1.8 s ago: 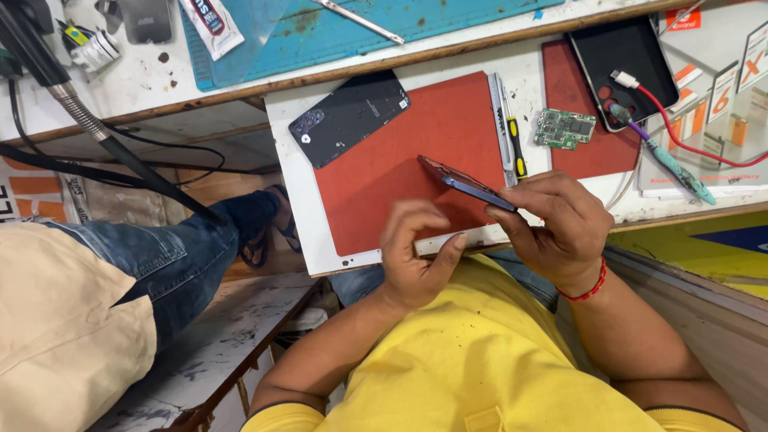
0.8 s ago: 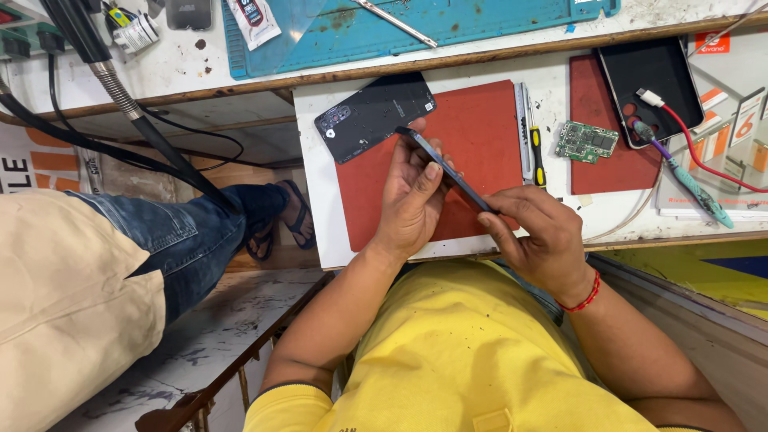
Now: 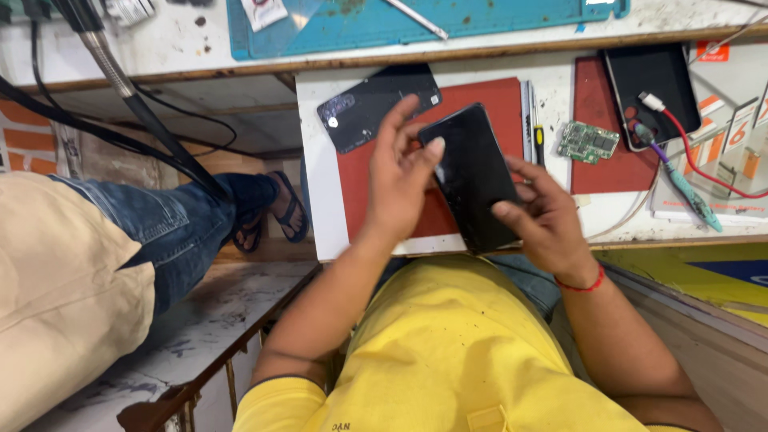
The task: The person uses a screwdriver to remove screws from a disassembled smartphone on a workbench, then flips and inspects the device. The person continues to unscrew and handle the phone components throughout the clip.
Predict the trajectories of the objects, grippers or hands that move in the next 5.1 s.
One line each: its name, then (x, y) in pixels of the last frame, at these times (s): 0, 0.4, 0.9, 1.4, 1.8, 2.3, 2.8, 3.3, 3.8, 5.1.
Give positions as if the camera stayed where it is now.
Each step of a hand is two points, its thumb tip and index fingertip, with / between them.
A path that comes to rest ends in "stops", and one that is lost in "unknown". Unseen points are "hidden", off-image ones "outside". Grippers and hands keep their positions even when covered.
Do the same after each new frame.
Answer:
smartphone without back cover: (475, 178) (500, 201) (488, 239) (495, 169) (514, 156) (511, 160) (506, 168) (503, 171) (509, 172) (519, 160)
SIM ejector pin on pink-yellow string: hidden hidden hidden hidden (615, 129) (581, 178) (566, 185) (551, 204) (555, 203) (561, 190)
left hand: (438, 147)/(425, 113) (451, 163)/(452, 160) (484, 292)/(520, 171) (532, 205)/(498, 130) (544, 191)/(521, 114) (541, 194)/(518, 116) (537, 207)/(524, 125) (529, 209)/(523, 130) (534, 209)/(532, 128) (535, 189)/(535, 115)
right hand: (500, 206)/(502, 160) (541, 190)/(508, 183) (506, 213)/(491, 197) outside (614, 132)/(616, 113) (582, 177)/(594, 161) (573, 183)/(587, 167) (562, 208)/(577, 189) (565, 209)/(580, 190) (578, 184)/(592, 172)

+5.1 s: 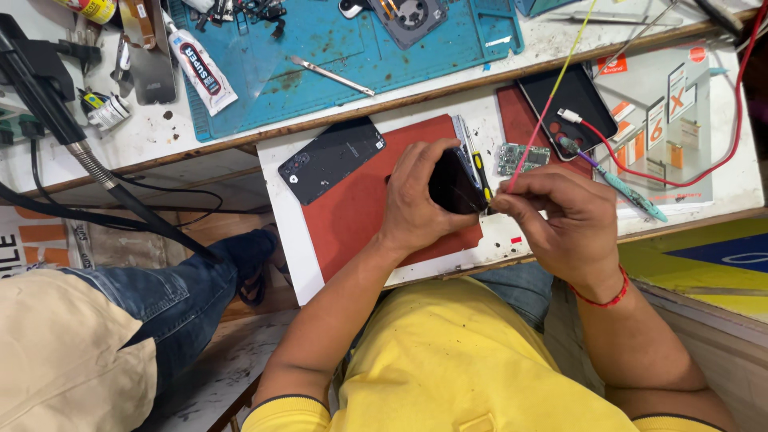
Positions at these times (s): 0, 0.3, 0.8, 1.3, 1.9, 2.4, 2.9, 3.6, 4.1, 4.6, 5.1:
smartphone without back cover: (454, 184) (448, 196) (407, 219) (401, 222) (394, 218) (360, 210) (317, 255) (337, 250) (428, 206) (445, 205) (444, 205)
SIM ejector pin on pink-yellow string: (492, 206) (550, 125) hidden hidden hidden hidden hidden hidden hidden hidden hidden
small SIM tray: hidden hidden hidden hidden (442, 209) (430, 207) (400, 177) (360, 139) stops
silver-white marker pen: (464, 150) (464, 150) (464, 150) (464, 150) (464, 150) (464, 150) (464, 150) (464, 132) (494, 147) stops
left hand: (476, 206)/(456, 143) (468, 218)/(446, 161) (436, 242)/(421, 180) (431, 248)/(425, 185) (434, 244)/(404, 185) (396, 243)/(360, 184) (341, 286)/(323, 211) (356, 284)/(354, 199) (410, 259)/(439, 164) (481, 257)/(424, 157) (479, 226)/(417, 161)
right hand: (506, 198)/(515, 185) (554, 109)/(558, 103) (474, 219)/(457, 207) (458, 223)/(457, 214) (455, 210)/(449, 202) (441, 205)/(435, 192) (433, 210)/(433, 202) (460, 149)/(454, 135) (480, 204)/(474, 200) (477, 219)/(472, 202) (471, 222)/(466, 207)

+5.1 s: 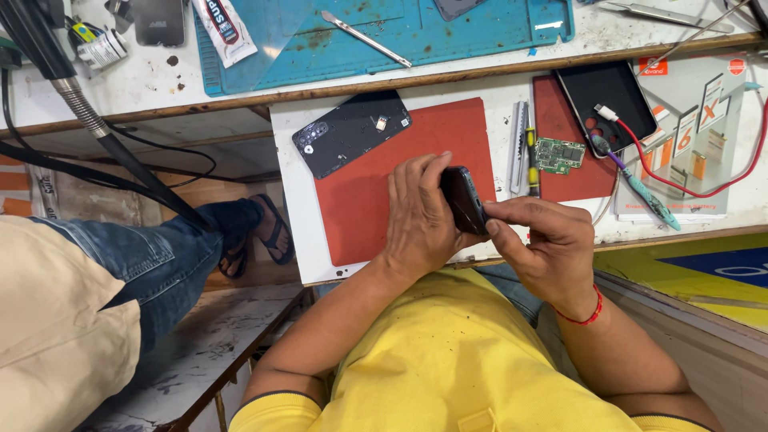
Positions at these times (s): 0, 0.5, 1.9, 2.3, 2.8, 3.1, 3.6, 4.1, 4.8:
smartphone without back cover: (463, 202) (467, 198) (467, 217) (440, 185) (422, 201) (427, 196) (440, 201) (428, 191) (452, 206)
left hand: (492, 226)/(445, 153) (500, 226)/(445, 154) (497, 229)/(472, 186) (474, 254)/(470, 173) (396, 167)/(394, 160) (407, 166)/(402, 158) (416, 168)/(406, 159) (420, 169)/(410, 161) (435, 170)/(422, 159)
right hand: (491, 221)/(488, 205) (493, 216)/(490, 203) (503, 219)/(495, 202) (500, 213)/(494, 206) (462, 233)/(447, 211) (455, 222)/(441, 200) (481, 236)/(459, 212) (445, 211)/(433, 189) (471, 233)/(472, 216)

